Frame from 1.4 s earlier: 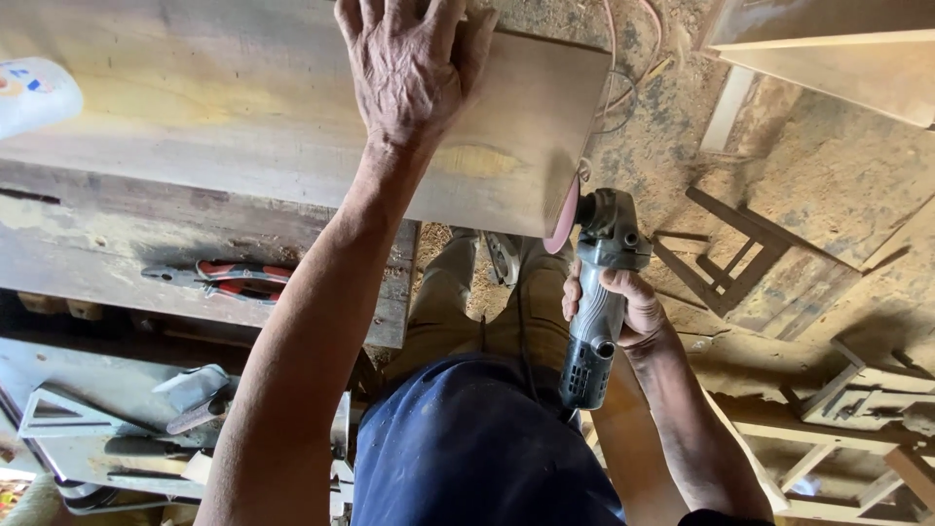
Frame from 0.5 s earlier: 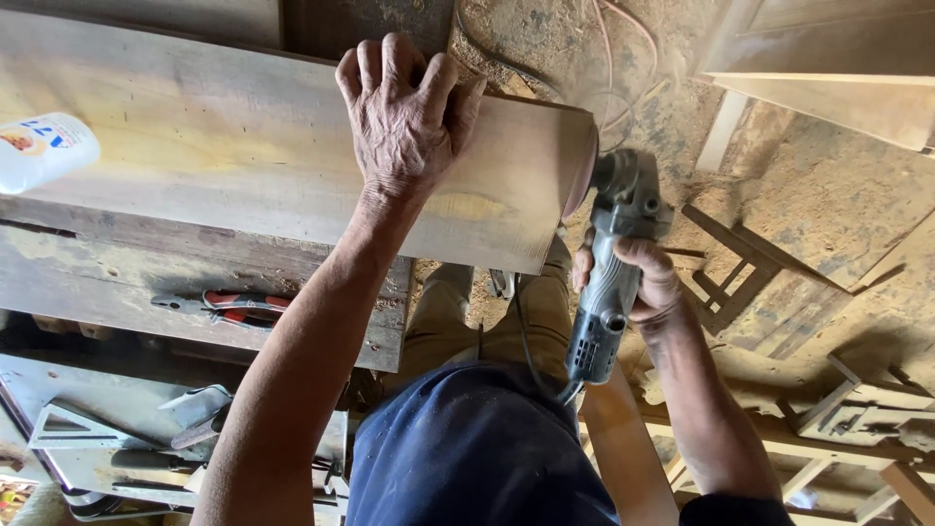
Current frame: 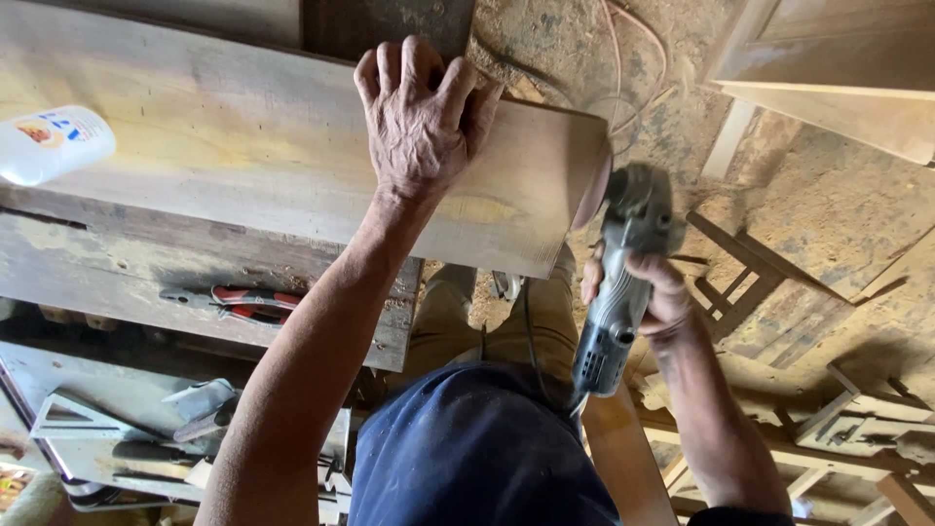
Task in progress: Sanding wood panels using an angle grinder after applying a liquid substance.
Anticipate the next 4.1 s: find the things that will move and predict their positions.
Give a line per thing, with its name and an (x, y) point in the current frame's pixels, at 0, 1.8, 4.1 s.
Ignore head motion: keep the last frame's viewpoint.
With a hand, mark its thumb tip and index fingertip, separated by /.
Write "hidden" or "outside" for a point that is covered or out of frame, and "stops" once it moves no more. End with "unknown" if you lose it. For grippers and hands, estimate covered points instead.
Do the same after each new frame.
gray angle grinder with pink sanding disc: (622, 272) (597, 311) (602, 294)
left hand: (497, 76)/(457, 83) (494, 76)/(480, 36) (492, 71)/(471, 29)
right hand: (627, 267)/(600, 250) (599, 306)/(575, 295) (605, 293)/(580, 278)

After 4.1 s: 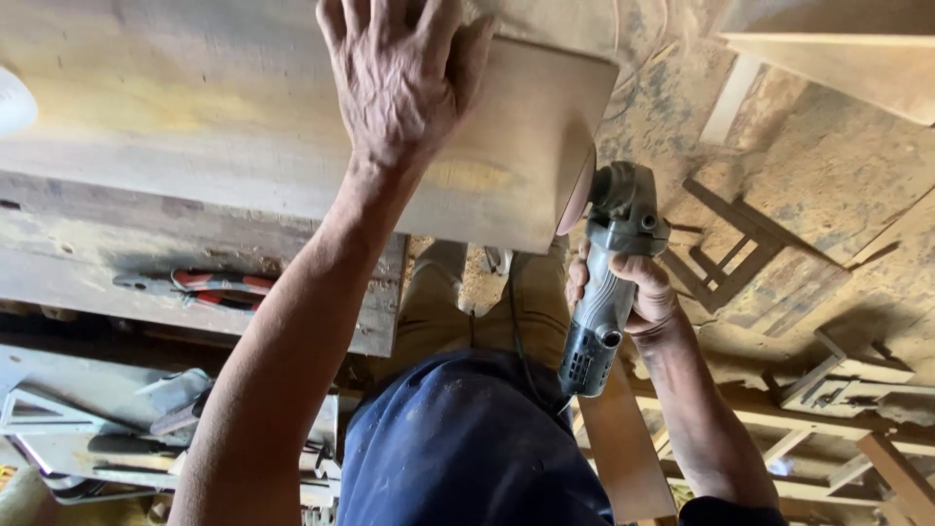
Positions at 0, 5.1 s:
gray angle grinder with pink sanding disc: (609, 272) (635, 247)
right hand: (612, 271)/(584, 255) (634, 239)/(610, 214)

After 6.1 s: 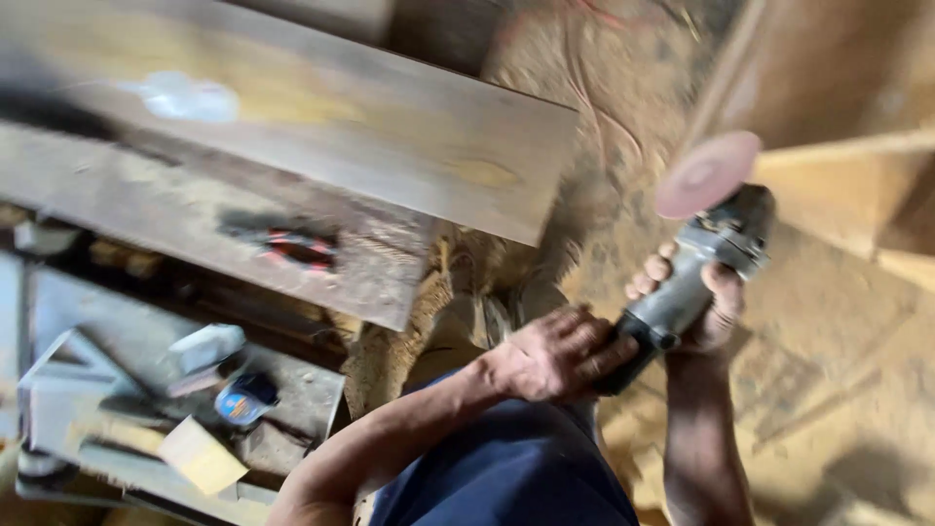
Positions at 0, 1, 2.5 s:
gray angle grinder with pink sanding disc: (690, 273) (76, 345) (100, 340)
small white plastic bottle: (187, 98) (187, 98) (171, 213)
long wood panel with yellow streak: (256, 102) (256, 102) (199, 58)
left hand: (608, 396)/(636, 344) (178, 324)/(153, 328) (206, 197)/(99, 213)
right hand: (710, 270)/(668, 248) (523, 265)/(505, 248) (562, 175)/(565, 164)

